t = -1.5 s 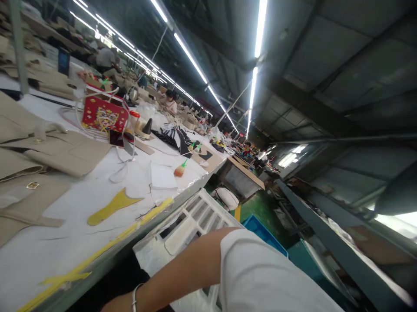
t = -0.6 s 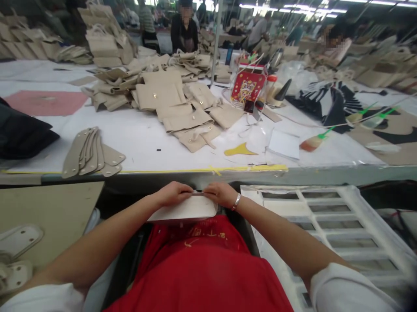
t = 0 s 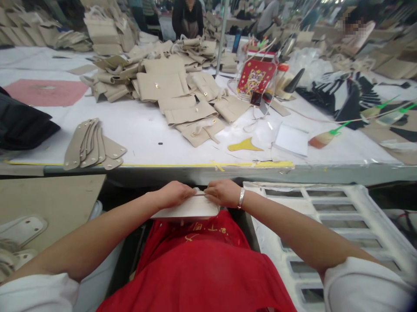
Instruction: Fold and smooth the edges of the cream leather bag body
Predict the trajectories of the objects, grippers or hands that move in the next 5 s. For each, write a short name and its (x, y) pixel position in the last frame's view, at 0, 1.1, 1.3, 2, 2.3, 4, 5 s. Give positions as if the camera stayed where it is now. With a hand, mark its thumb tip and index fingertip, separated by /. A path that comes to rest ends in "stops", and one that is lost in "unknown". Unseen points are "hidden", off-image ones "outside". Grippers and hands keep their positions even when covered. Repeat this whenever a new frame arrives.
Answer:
cream leather bag body: (188, 206) (178, 203) (177, 203) (179, 203) (176, 203) (177, 199) (178, 197)
left hand: (189, 197)/(197, 197) (158, 196)/(169, 194) (147, 197)/(157, 195) (173, 209)/(176, 197) (192, 217)/(193, 217) (191, 207)/(190, 210) (171, 205)/(169, 210)
right hand: (206, 196)/(207, 198) (172, 195)/(180, 189) (162, 195)/(168, 190) (197, 190)/(200, 189) (208, 217)/(208, 218) (204, 210)/(198, 218) unknown

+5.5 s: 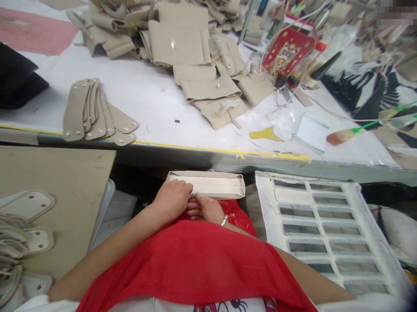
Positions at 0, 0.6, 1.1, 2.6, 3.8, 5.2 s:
cream leather bag body: (206, 185) (203, 185) (209, 189) (212, 189) (213, 193) hidden
yellow plastic scraper tool: (265, 134) (265, 134) (265, 134) (261, 143) (245, 191) hidden
left hand: (188, 191)/(186, 196) (173, 191)/(172, 194) (178, 190)/(182, 177) (245, 198)/(237, 179) (244, 175)/(232, 182) unknown
right hand: (196, 193)/(189, 201) (180, 193)/(172, 201) (184, 195)/(179, 203) (264, 146)/(268, 141) (237, 174)/(238, 179) unknown

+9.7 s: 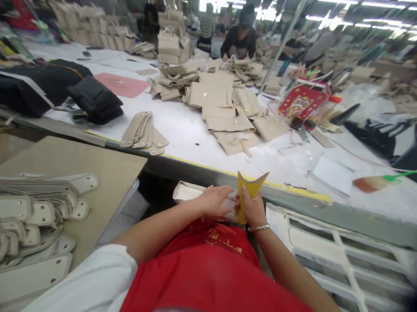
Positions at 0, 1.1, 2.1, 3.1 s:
cream leather bag body: (197, 194) (210, 200) stops
yellow plastic scraper tool: (248, 192) (190, 181) (212, 191) (178, 222)
left hand: (225, 205)/(228, 188) (174, 179)/(180, 186) (181, 180)/(187, 180) (167, 178)/(183, 181)
right hand: (239, 185)/(238, 191) (175, 179)/(182, 179) (198, 180)/(205, 186) (180, 213)/(182, 214)

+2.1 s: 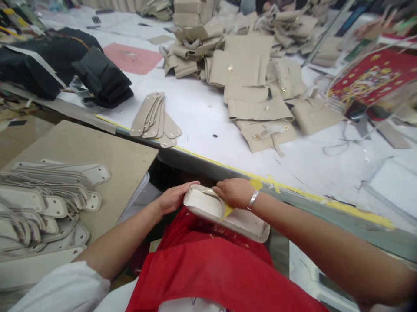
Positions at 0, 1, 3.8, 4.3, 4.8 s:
yellow plastic scraper tool: (231, 205) (187, 243) (333, 183) stops
left hand: (193, 186)/(200, 184) (177, 183)/(196, 186) (191, 198)/(192, 187) (198, 202)/(197, 184) (197, 216)/(209, 192)
right hand: (213, 188)/(221, 194) (191, 230)/(192, 229) (294, 202)/(282, 203) (270, 222)/(256, 211) (253, 247)/(250, 209)

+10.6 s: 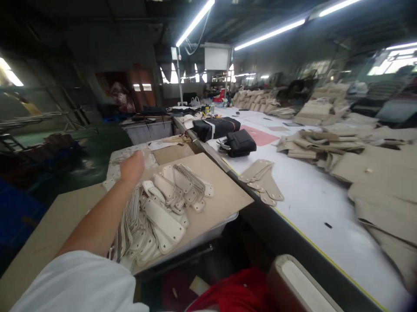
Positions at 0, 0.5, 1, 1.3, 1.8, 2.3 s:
beige studded base panel: (145, 161) outside outside outside outside outside
left hand: (140, 155)/(138, 156) (279, 249)/(267, 241) (308, 274)/(293, 270) (306, 274)/(291, 268) outside outside

